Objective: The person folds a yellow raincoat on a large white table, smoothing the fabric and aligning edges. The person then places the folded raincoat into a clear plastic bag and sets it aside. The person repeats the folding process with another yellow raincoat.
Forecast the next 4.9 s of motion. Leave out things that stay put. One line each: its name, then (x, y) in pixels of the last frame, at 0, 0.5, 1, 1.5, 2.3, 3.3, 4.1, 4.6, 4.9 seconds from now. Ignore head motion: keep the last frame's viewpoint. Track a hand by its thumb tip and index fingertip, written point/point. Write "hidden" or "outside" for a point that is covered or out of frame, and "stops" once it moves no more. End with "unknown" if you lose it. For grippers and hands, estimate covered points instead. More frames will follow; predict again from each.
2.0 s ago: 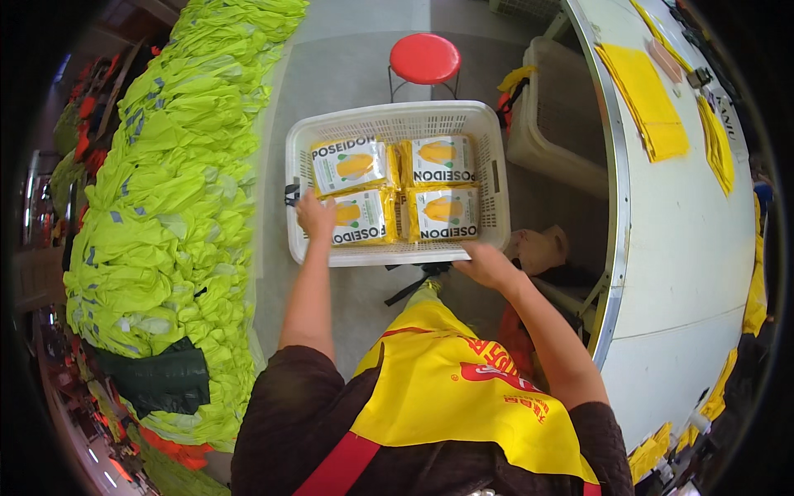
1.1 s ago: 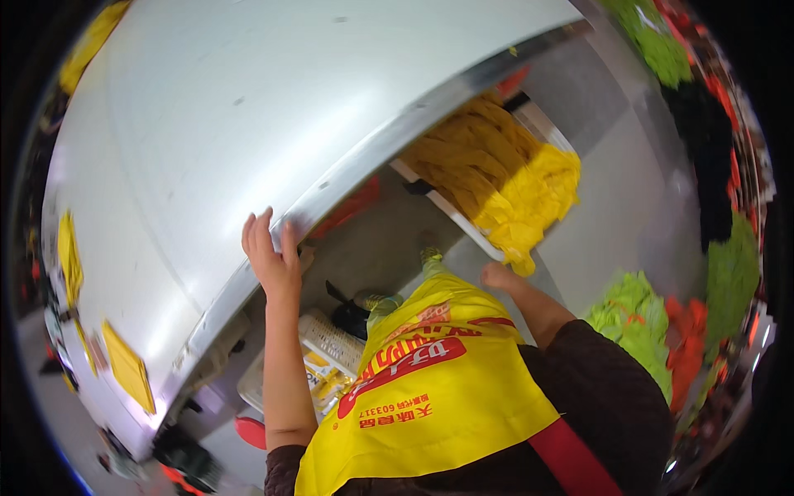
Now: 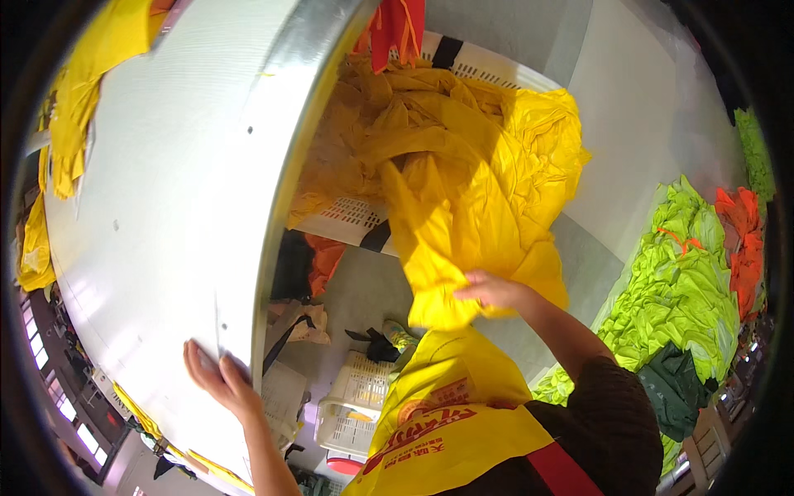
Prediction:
yellow hooded raincoat: (465, 223) outside outside outside (172, 484) (188, 388) (178, 383) (162, 376) (186, 333)
left hand: (220, 360)/(191, 344) (247, 383)/(227, 365) (278, 471)/(262, 456) (284, 491)/(262, 480) unknown
right hand: (453, 296)/(446, 296) outside unknown

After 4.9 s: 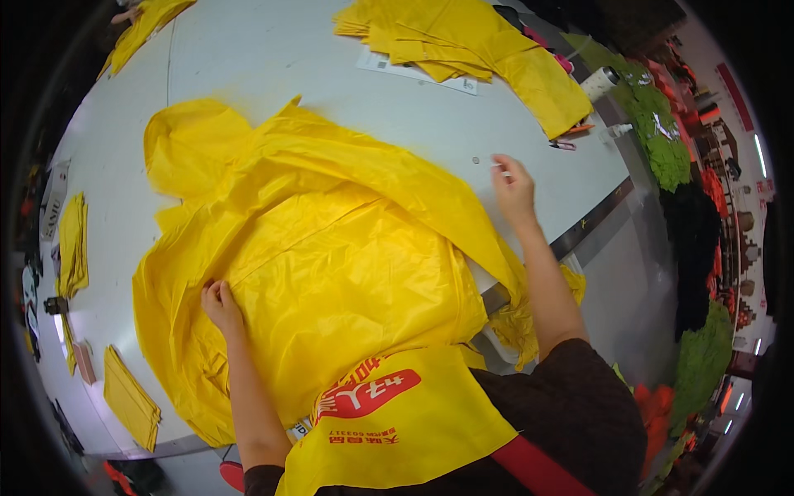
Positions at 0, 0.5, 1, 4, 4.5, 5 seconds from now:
yellow hooded raincoat: (325, 254) (285, 274) (260, 306) (223, 356) (223, 356) (259, 301)
small metal thread snips: (563, 145) (563, 145) (528, 137) hidden hidden hidden
right hand: (496, 168)/(495, 157) (571, 156)/(562, 141) (525, 142)/(519, 133) unknown

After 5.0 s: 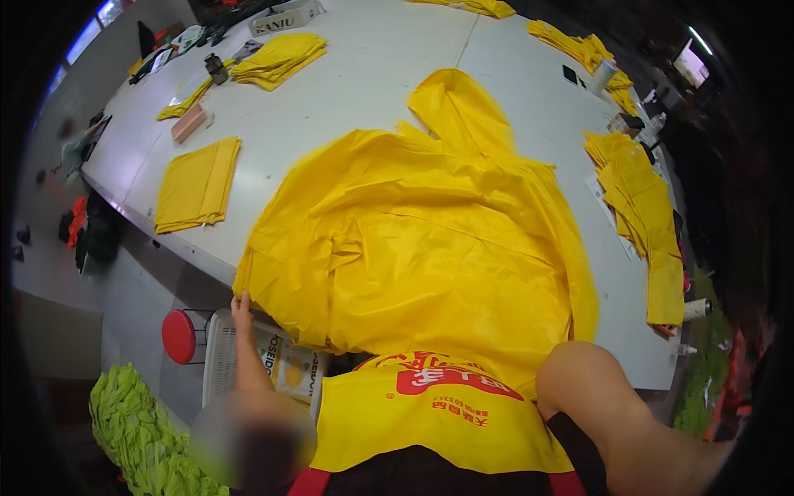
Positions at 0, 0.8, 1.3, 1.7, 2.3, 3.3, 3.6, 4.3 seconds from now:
yellow hooded raincoat: (422, 248) (429, 248) (413, 250) (404, 249) (414, 249) (427, 242) (423, 245) (423, 249)
small metal thread snips: hidden (482, 273) (373, 269) (460, 183) (455, 314) (494, 266) (504, 279) (518, 308)
left hand: (244, 292)/(242, 293) (342, 172)/(349, 168) (225, 203)/(245, 186) (297, 295)/(284, 275) (409, 291)/(413, 294) (423, 287)/(427, 270) (448, 308)/(446, 296) (445, 314)/(457, 312)

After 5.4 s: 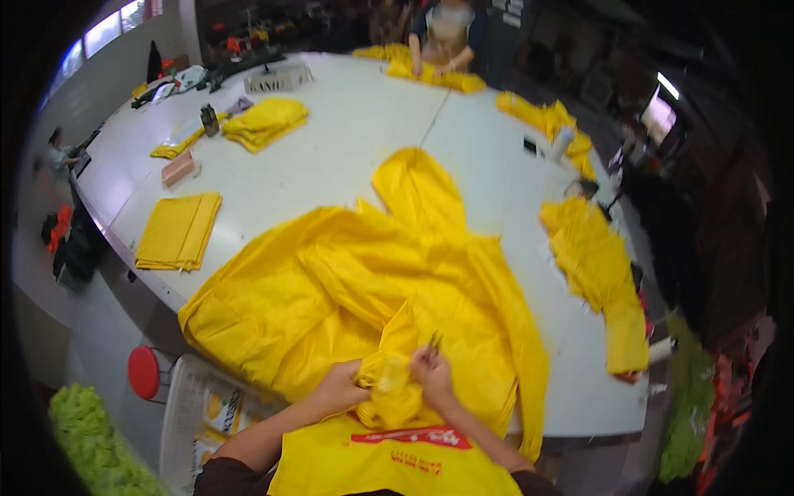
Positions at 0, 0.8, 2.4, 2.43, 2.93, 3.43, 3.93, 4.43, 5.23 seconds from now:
yellow hooded raincoat: (378, 298) (357, 297) (317, 311) (315, 310) (315, 309) (311, 313) (313, 311) (308, 311) (294, 301)
small metal thread snips: (433, 347) hidden (311, 325) (299, 318) (272, 323) (266, 377) (266, 377) (270, 378) (240, 308)
left hand: (376, 387)/(378, 368) (328, 343)/(328, 342) (194, 305)/(186, 295) (205, 302)/(197, 288) (225, 302)/(227, 294) (222, 306)/(219, 304) (231, 295)/(222, 294) (231, 293)/(227, 295) (216, 295)/(217, 297)
right hand: (402, 362)/(407, 370) (397, 342)/(399, 339) (304, 327)/(303, 324) (296, 325)/(296, 322) (271, 330)/(272, 327) (280, 373)/(268, 362) (278, 372)/(267, 360) (281, 372)/(268, 361) (240, 311)/(250, 313)

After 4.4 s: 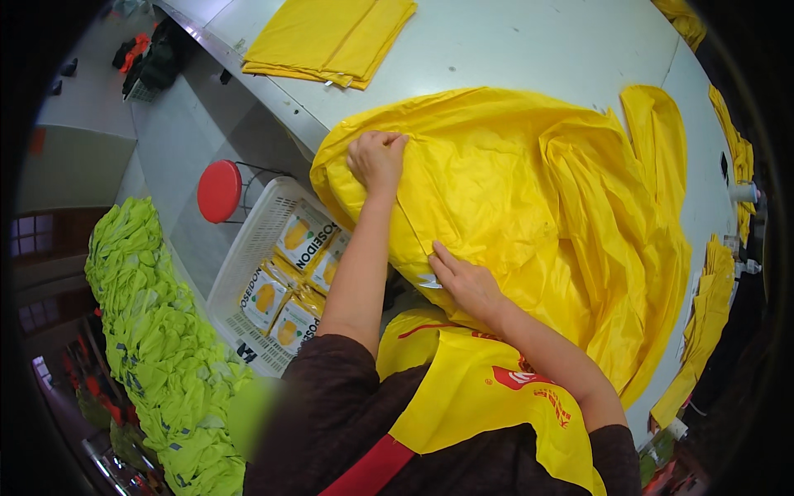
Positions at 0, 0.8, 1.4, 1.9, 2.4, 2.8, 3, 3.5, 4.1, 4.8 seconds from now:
yellow hooded raincoat: (509, 211) (507, 196) (504, 192) (503, 205) (509, 213) (545, 226) (550, 225) (558, 229) (541, 234) (583, 282)
small metal thread snips: (431, 281) (432, 181) (395, 145) (488, 196) (455, 232) (490, 227) (492, 219) (592, 204) (585, 219) (632, 318)
left hand: (403, 140)/(395, 140) (382, 137)/(381, 140) (383, 140)/(379, 143) (283, 173)/(300, 170) (325, 175)/(319, 168) (414, 246)/(421, 226) (481, 270)/(482, 251) (411, 316)/(396, 289) (302, 321)/(243, 288) (240, 266)/(217, 283)
right hand: (448, 279)/(437, 259) (436, 188)/(446, 192) (402, 155)/(415, 157) (477, 204)/(485, 201) (457, 242)/(463, 236) (464, 214)/(464, 195) (492, 223)/(491, 213) (581, 199)/(580, 211) (578, 213)/(580, 222) (628, 314)/(624, 304)

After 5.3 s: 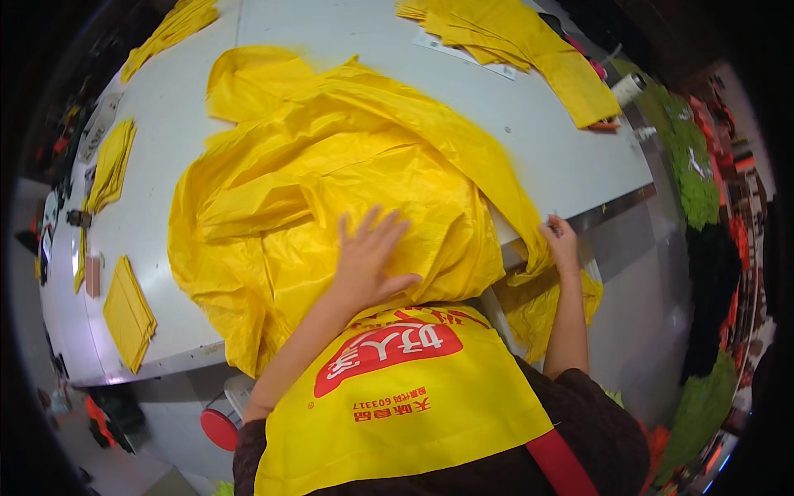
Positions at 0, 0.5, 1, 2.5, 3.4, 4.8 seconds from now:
yellow hooded raincoat: (354, 205) (369, 200) (323, 211) (313, 207) (312, 189) (314, 215)
small metal thread snips: (553, 227) (554, 169) (436, 103) (383, 274) (367, 276) (391, 279)
left hand: (395, 263)/(395, 228) (350, 258)/(345, 216) (346, 241)/(371, 220) (357, 265)/(362, 281) (364, 283)/(367, 268) (365, 261)/(376, 261)
right hand: (540, 224)/(546, 218) (537, 166)/(514, 156) (409, 109)/(408, 120) (377, 291)/(380, 272) (364, 281)/(360, 268) (405, 293)/(416, 277)

